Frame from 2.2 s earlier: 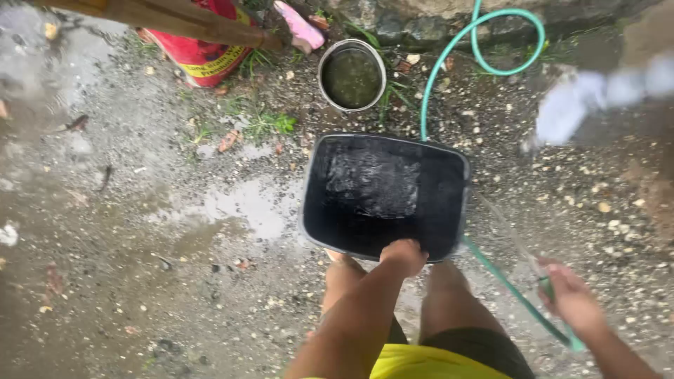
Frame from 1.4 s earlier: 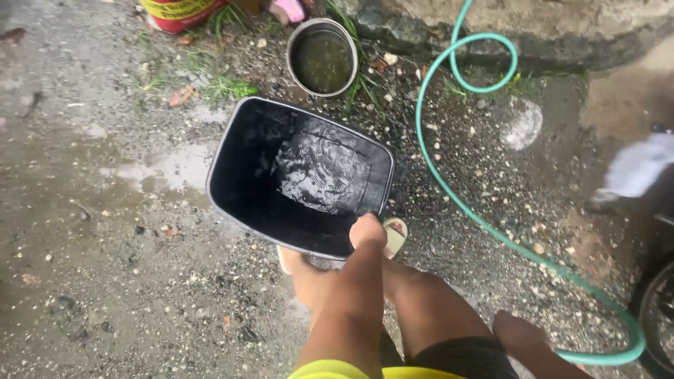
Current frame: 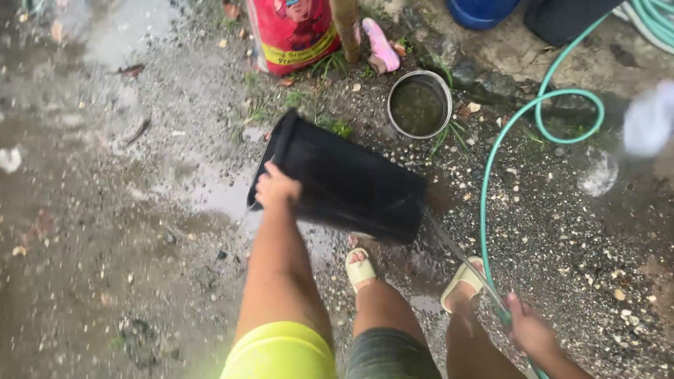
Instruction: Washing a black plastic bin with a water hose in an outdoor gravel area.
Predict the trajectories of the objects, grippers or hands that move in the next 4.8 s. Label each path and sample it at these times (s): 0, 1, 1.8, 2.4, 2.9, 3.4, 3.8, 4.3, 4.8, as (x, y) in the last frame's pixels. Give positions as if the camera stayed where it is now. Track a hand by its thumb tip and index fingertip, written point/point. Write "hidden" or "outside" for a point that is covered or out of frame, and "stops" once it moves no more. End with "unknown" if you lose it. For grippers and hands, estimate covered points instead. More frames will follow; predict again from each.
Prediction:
black plastic bin: (342, 181) (309, 164) (307, 157) (281, 168) (207, 126) (184, 137) (182, 133) (255, 152) (339, 196)
green garden hose: (509, 319) (466, 289) (463, 247) (418, 240) (419, 231) (388, 212) (385, 210) (440, 252) (569, 253)
left hand: (298, 180)/(263, 162) (388, 236)/(396, 237) (359, 224)/(363, 215) (253, 200)/(230, 201) (248, 179)/(223, 167) (213, 175)/(195, 166) (219, 173)/(200, 165) (256, 185)/(240, 178) (416, 207)/(400, 199)
right hand: (514, 295)/(505, 314) (447, 278)/(451, 283) (448, 246)/(438, 226) (384, 232)/(375, 223) (404, 213)/(408, 211) (381, 222)/(388, 226) (374, 211)/(376, 220) (425, 255)/(430, 242) (563, 239)/(535, 229)

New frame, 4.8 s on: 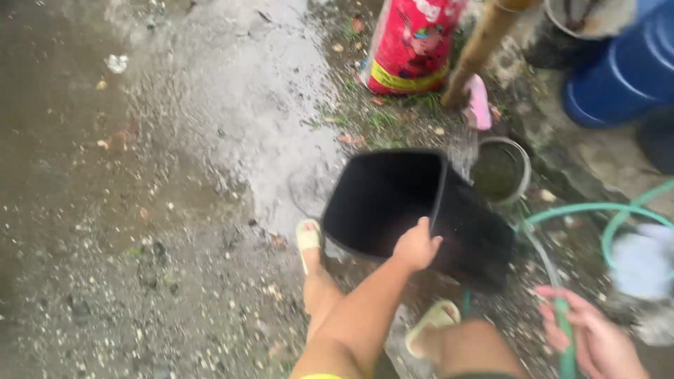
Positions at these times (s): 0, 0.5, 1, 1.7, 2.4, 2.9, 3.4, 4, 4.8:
black plastic bin: (416, 216) (464, 266) (517, 318) stops
green garden hose: (564, 326) (474, 331) (428, 343) (443, 337) (461, 322) (549, 354) (579, 370) (507, 364) (519, 330)
left hand: (438, 239)/(423, 226) (450, 278)/(453, 279) (377, 285)/(381, 287) (295, 310)/(288, 308) (293, 290)/(286, 289) (273, 302)/(265, 298) (251, 285)/(245, 280) (286, 272)/(282, 270) outside/(296, 377)
right hand: (564, 312)/(540, 294) (457, 328)/(447, 302) (406, 333)/(404, 318) (423, 331)/(422, 330) (443, 315)/(441, 314) (528, 340)/(521, 334) (557, 350)/(557, 352) (493, 340)/(498, 343) (481, 284)/(481, 290)

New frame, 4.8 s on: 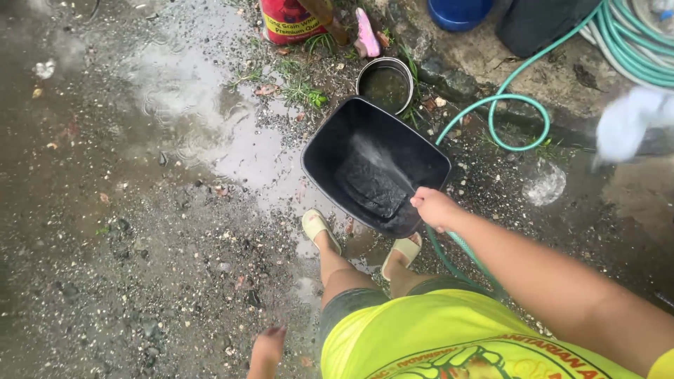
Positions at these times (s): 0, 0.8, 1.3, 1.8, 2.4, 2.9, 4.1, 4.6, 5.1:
green garden hose: (448, 231) (427, 227) (421, 221) (403, 219) (419, 233) (412, 234) (411, 233) (399, 221) (405, 218)
left hand: (287, 325)/(279, 324) (289, 298)/(284, 295) (436, 226)/(441, 230) (409, 223)/(426, 235) (404, 229)/(428, 243) (398, 230)/(429, 249) (400, 229)/(431, 247) (391, 224)/(416, 243) (397, 221)/(418, 241)
right hand: (411, 199)/(414, 205) (385, 194)/(392, 204) (381, 190)/(385, 195) (391, 196)/(385, 188) (386, 196)/(383, 199) (376, 199)/(375, 202) (376, 200)/(375, 204) (387, 200)/(380, 193) (395, 194)/(391, 190)

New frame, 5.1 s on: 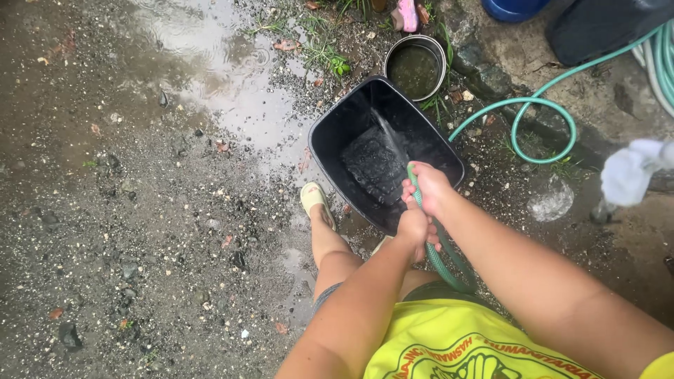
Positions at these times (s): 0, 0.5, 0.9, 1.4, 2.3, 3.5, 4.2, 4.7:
green garden hose: (417, 195) (418, 198) (418, 197) (418, 195) (417, 197) (411, 196) (402, 199) (399, 199)
left hand: (410, 196)/(429, 220) (412, 197)/(432, 221) (411, 196)/(432, 221) (411, 193)/(432, 220) (409, 193)/(429, 220) (403, 191)/(419, 223) (395, 193)/(404, 226) (390, 193)/(398, 226)

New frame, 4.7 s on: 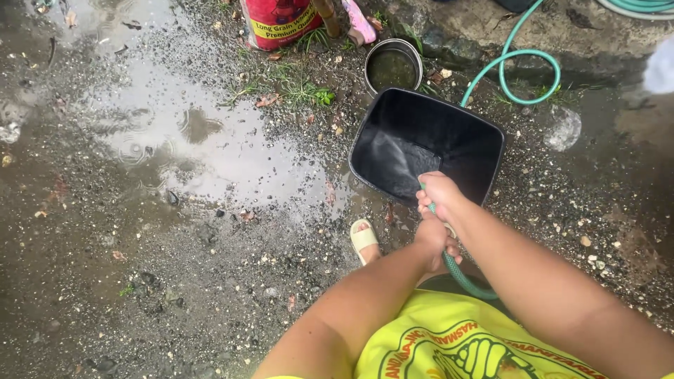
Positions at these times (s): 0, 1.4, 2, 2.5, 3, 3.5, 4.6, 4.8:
green garden hose: (432, 206) (429, 206) (428, 207) (427, 208) (424, 207) (428, 207) (485, 194) (488, 195)
left hand: (423, 205)/(445, 232) (422, 204)/(444, 228) (422, 205)/(444, 228) (420, 206)/(443, 229) (419, 206)/(444, 228) (425, 203)/(449, 224) (498, 191)/(519, 177) (495, 191)/(515, 177)
right hand: (420, 178)/(420, 177) (419, 174)/(420, 173) (418, 174)/(419, 175) (416, 176)/(417, 177) (412, 175)/(414, 177) (413, 180)/(415, 182) (436, 187)/(431, 192) (437, 193)/(435, 197)

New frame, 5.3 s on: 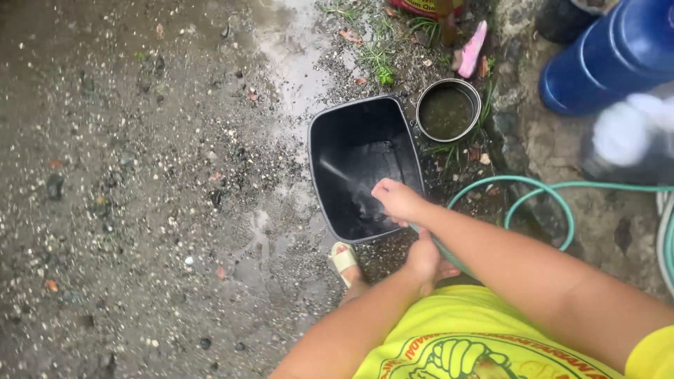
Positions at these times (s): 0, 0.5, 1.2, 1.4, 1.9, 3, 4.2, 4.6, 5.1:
green garden hose: (417, 228) (434, 219) (440, 223) (443, 222) (444, 221) (442, 222) (441, 223) (439, 229) (441, 232)
left hand: (425, 226)/(455, 238) (441, 219)/(471, 235) (451, 222)/(478, 227) (451, 221)/(481, 231) (451, 219)/(481, 233) (451, 222)/(483, 234) (450, 222)/(481, 235) (451, 227)/(476, 233) (453, 229)/(469, 232)
right hand: (375, 193)/(373, 194) (400, 182)/(397, 185) (406, 194)/(405, 197) (408, 190)/(410, 195) (404, 189)/(406, 194) (400, 192)/(406, 197) (399, 196)/(404, 201) (394, 211)/(395, 215) (396, 217)/(400, 221)

